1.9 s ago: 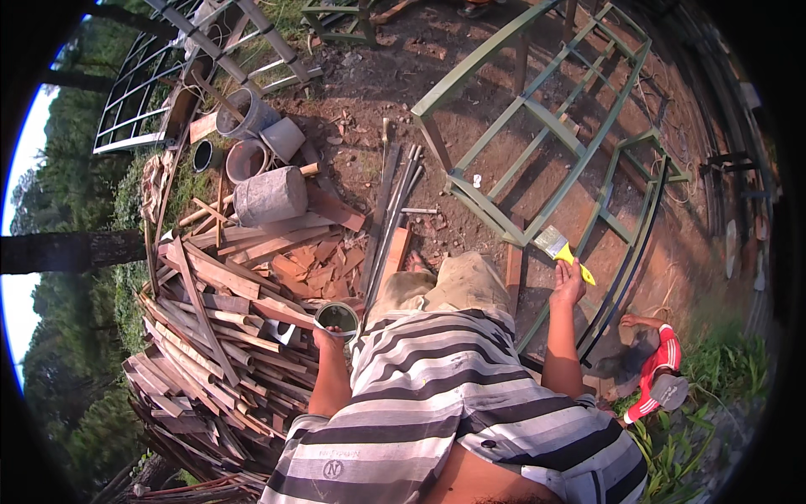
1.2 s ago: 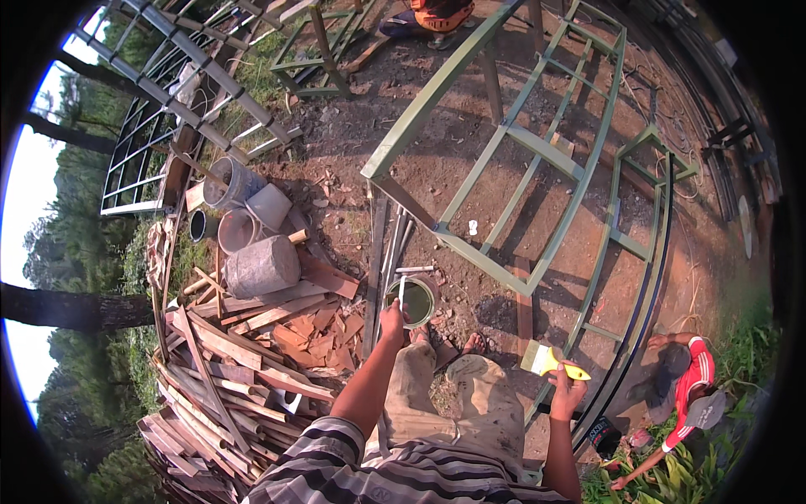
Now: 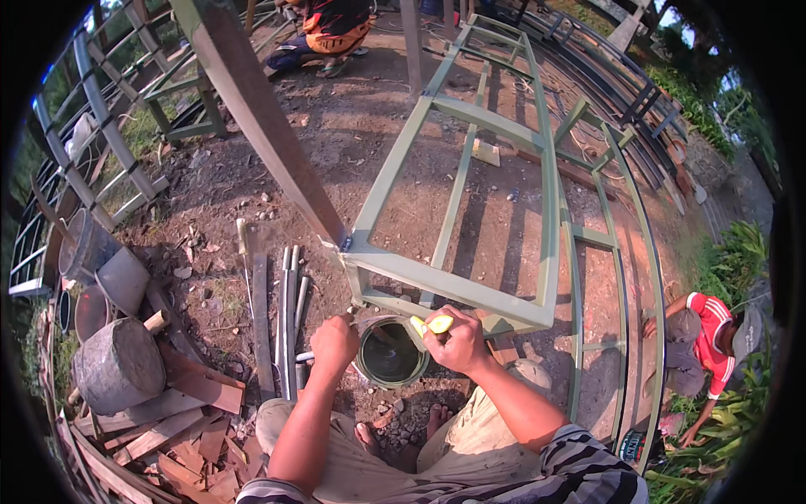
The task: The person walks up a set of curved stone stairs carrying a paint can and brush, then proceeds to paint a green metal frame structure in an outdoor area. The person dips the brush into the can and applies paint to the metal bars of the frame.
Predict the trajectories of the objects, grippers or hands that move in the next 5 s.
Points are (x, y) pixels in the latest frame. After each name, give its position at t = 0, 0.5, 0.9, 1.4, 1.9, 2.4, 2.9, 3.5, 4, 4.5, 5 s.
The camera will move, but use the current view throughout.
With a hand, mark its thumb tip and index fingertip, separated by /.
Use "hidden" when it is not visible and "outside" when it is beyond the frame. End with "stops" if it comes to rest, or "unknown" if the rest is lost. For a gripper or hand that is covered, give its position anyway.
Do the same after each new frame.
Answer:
yellow-handled paintbrush: (429, 326) (406, 340) (391, 359) (388, 357) (392, 360) (394, 352) (401, 352) (441, 325) (451, 287) (382, 369) (392, 363)
left hand: (356, 325)/(353, 321) (328, 299)/(325, 314) (323, 298)/(317, 299) (321, 295)/(318, 297) (327, 293)/(322, 294) (280, 281)/(287, 277) (263, 275)/(270, 272) (309, 266)/(311, 264) (258, 278)/(260, 267) (238, 289)/(246, 279) (249, 280)/(258, 271)
right hand: (427, 330)/(433, 324) (412, 341)/(415, 332) (395, 367)/(396, 360) (394, 361)/(396, 355) (399, 361)/(398, 354) (407, 359)/(405, 351) (411, 349)/(408, 341) (467, 308)/(461, 305) (480, 289)/(468, 289) (422, 338)/(419, 330) (405, 354)/(407, 354)

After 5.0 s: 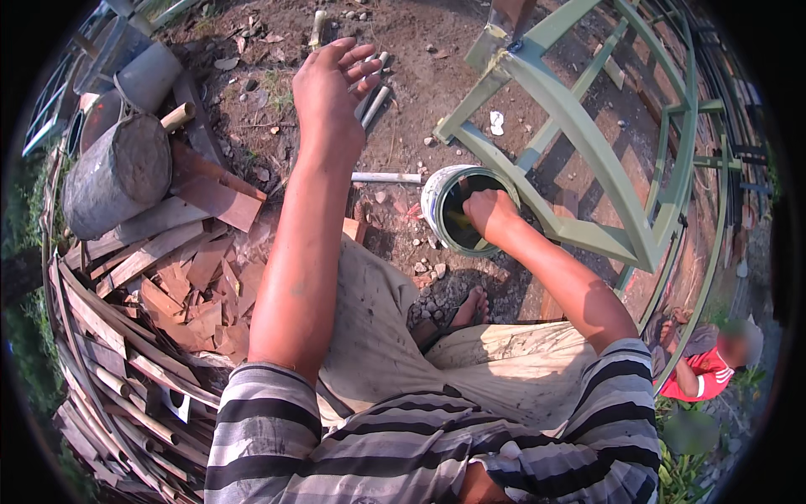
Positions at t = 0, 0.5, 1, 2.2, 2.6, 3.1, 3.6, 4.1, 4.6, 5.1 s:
yellow-handled paintbrush: (461, 219) (483, 219) (469, 217) (469, 220) (476, 213) (473, 225) (487, 231) (488, 213) (483, 220) (492, 224)
left hand: (335, 45)/(350, 42) (334, 50)/(350, 48) (319, 53)/(338, 49) (340, 48)/(357, 49) (359, 48)/(373, 49) (455, 181)/(467, 174) (472, 176)/(480, 169) (471, 177)/(479, 165) (462, 161)/(476, 155) (465, 166)/(471, 161)
right hand: (478, 214)/(479, 215) (499, 223)/(505, 218) (478, 229)/(482, 222) (480, 226)/(484, 218) (481, 227)/(486, 219) (478, 241)/(485, 234) (502, 251)/(501, 233) (502, 237)/(503, 221) (497, 239)/(495, 223) (504, 236)/(510, 228)

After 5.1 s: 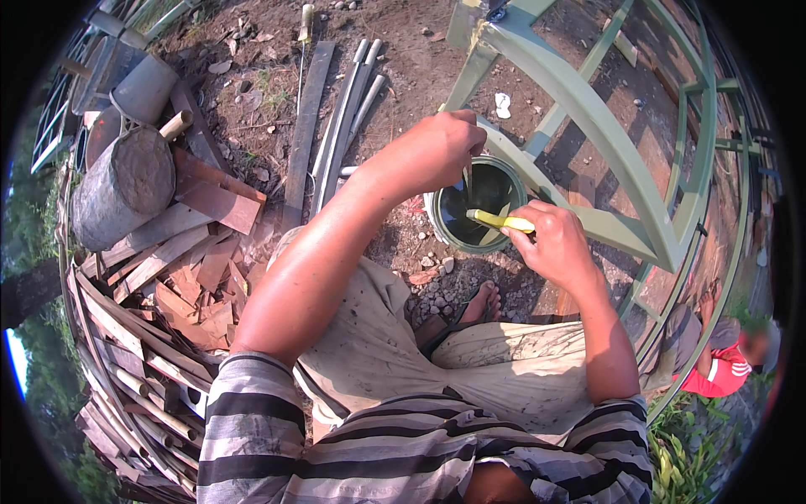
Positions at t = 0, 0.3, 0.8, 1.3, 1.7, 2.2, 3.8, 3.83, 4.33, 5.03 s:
yellow-handled paintbrush: (495, 220) (491, 224) (488, 208) (476, 214) (476, 211) (480, 219) (525, 222) (539, 221) hidden hidden
wooden stirring stick: (467, 181) (462, 176) (466, 165) (465, 165) (463, 165) (465, 168) (450, 190) (447, 186) (460, 184) hidden
left hand: (463, 157)/(470, 151) (462, 155)/(472, 148) (464, 147)/(472, 142) (459, 135)/(472, 130) (460, 136)/(475, 130) (461, 135)/(468, 127) (468, 149)/(465, 137) (466, 150)/(459, 136) (466, 151)/(459, 138) (465, 163)/(468, 156)
right hand: (510, 233)/(517, 224) (511, 241)/(507, 222) (511, 229)/(502, 210) (499, 239)/(496, 220) (497, 233)/(502, 219) (499, 238)/(500, 224) (557, 227)/(560, 215) (571, 225)/(573, 214) unknown

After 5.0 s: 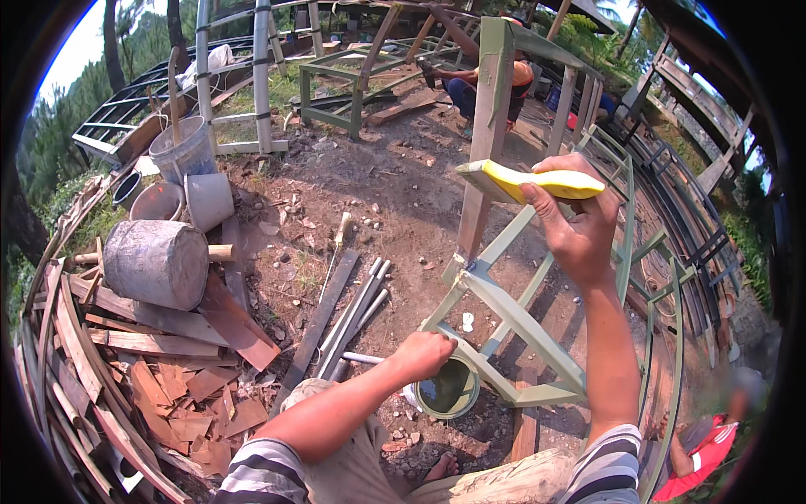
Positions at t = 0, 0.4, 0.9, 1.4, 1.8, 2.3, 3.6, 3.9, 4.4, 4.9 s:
yellow-handled paintbrush: (519, 184) (538, 40) (588, 68) (577, 68) (576, 52) (563, 68) (440, 275) (431, 271) (418, 306) (436, 285)
right hand: (529, 186)/(542, 168) (542, 53)/(557, 34) (609, 70)/(617, 59) (625, 87)/(614, 70) (620, 62)/(611, 54) (600, 69)/(595, 72) (444, 280)/(448, 269) (435, 277)/(433, 262) (428, 303)/(425, 295) (440, 293)/(434, 280)

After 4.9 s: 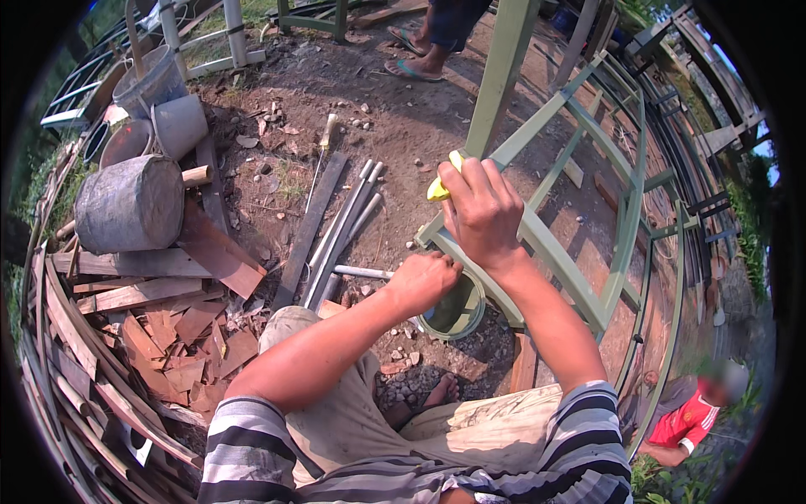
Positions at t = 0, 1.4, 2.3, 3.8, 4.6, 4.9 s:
yellow-handled paintbrush: (442, 184) (542, 164) (534, 166) (558, 148) (592, 79) (535, 148)
right hand: (446, 194)/(440, 178) (561, 143)/(564, 149) (552, 143)/(551, 156) (584, 161)/(584, 147) (627, 96)/(619, 84) (550, 160)/(555, 147)

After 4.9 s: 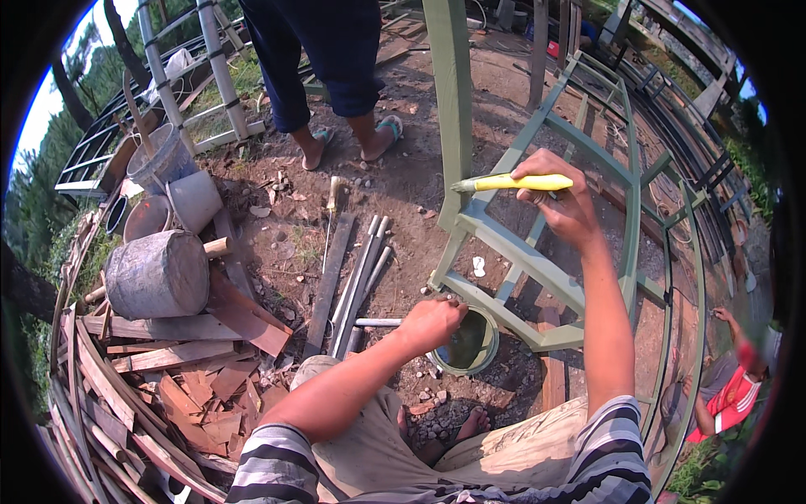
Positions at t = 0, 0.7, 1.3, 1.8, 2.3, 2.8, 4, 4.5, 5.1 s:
yellow-handled paintbrush: (500, 183) outside (528, 27) outside outside outside (464, 249) (444, 269) (514, 189)
left hand: (454, 326)/(455, 315) (469, 321)/(470, 313) (463, 326)/(462, 312) (455, 327)/(453, 314) (460, 327)/(457, 315) (452, 325)/(452, 314) (456, 330)/(459, 326) (464, 332)/(466, 326) (457, 333)/(462, 323)
right hand: (517, 191)/(518, 177) outside (571, 27)/(565, 36) outside outside outside (462, 267)/(460, 248) (452, 286)/(444, 270) (532, 166)/(534, 180)

